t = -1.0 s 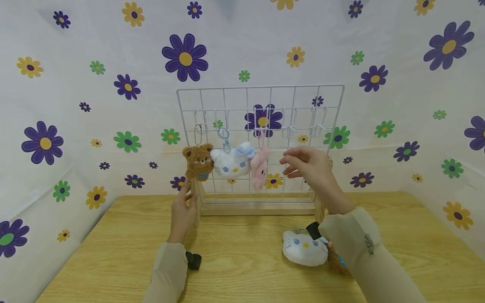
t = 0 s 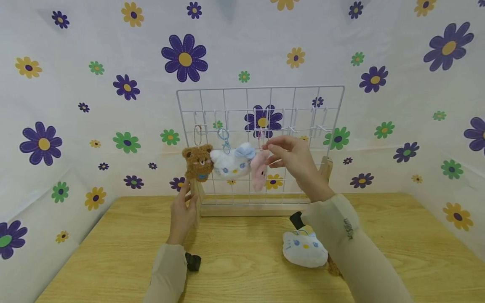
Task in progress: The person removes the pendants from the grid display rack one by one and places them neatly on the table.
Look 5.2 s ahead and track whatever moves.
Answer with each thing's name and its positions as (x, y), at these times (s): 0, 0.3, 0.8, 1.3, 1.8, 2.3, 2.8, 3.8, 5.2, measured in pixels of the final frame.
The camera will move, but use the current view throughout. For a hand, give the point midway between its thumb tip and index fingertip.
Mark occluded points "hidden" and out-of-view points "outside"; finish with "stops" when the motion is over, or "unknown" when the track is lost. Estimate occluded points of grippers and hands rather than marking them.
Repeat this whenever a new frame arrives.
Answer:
pink bunny plush pendant: (259, 170) (259, 170) (260, 172) (259, 173) (256, 173) (259, 174) (261, 176) (272, 186) (269, 213)
right hand: (268, 145) (263, 143) (261, 143) (263, 142) (258, 146) (260, 145) (261, 148) (270, 156) (266, 182)

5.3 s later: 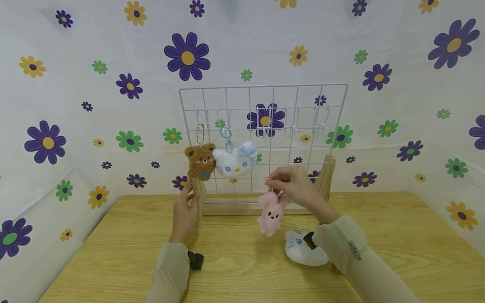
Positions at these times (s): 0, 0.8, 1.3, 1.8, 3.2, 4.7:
pink bunny plush pendant: (271, 214) (269, 229) (272, 241) (272, 248) hidden (273, 252)
right hand: (268, 182) (265, 199) (265, 212) (265, 219) unknown

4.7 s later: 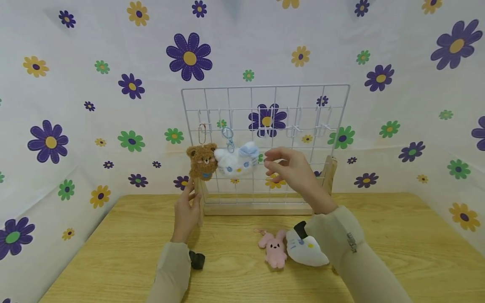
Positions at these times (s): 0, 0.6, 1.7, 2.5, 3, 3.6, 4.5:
white cat plush pendant with blue bow: (237, 161) (237, 161) (237, 161) (233, 166) (233, 169) (231, 172) (238, 177)
right hand: (266, 159) (252, 150) (238, 140) (230, 140) (232, 141) (232, 142) (234, 147)

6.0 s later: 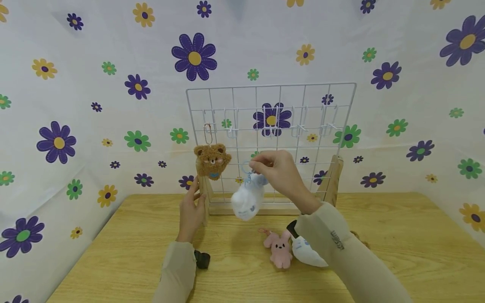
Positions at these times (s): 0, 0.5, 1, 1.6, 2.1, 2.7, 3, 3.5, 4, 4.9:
white cat plush pendant with blue bow: (248, 199) (250, 204) (253, 212) (255, 221) (259, 225) (253, 243) (252, 247) (253, 250) (255, 242) (254, 240)
right hand: (251, 164) (255, 171) (257, 181) (258, 192) (260, 196) (254, 209) (254, 212) (252, 214) (252, 216) (261, 214)

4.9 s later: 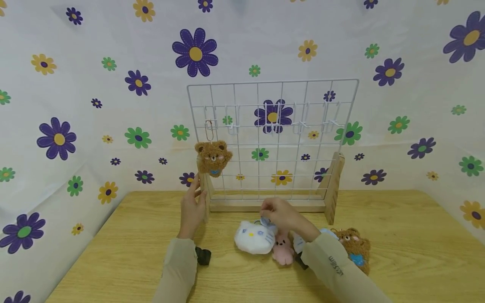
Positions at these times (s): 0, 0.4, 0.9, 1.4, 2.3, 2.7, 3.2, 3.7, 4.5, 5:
right hand: (262, 211) (262, 195) (259, 178) (254, 166) (235, 148) (230, 141) (227, 137) (223, 136) (215, 134) (212, 132)

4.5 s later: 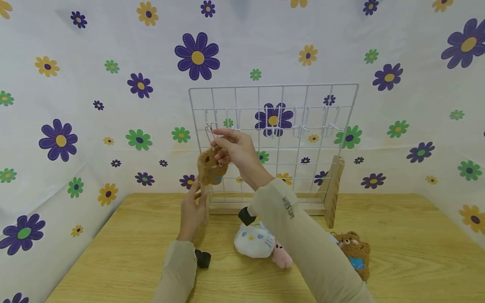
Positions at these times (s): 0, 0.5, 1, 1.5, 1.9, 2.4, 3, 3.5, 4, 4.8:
brown bear plush pendant: (212, 167) (211, 167) (210, 176) (215, 188) (223, 190) (226, 195) (227, 204) (227, 211) (226, 220) (225, 227)
right hand: (216, 136) (213, 134) (209, 141) (212, 152) (219, 158) (223, 163) (228, 168) (229, 175) (228, 183) (226, 191)

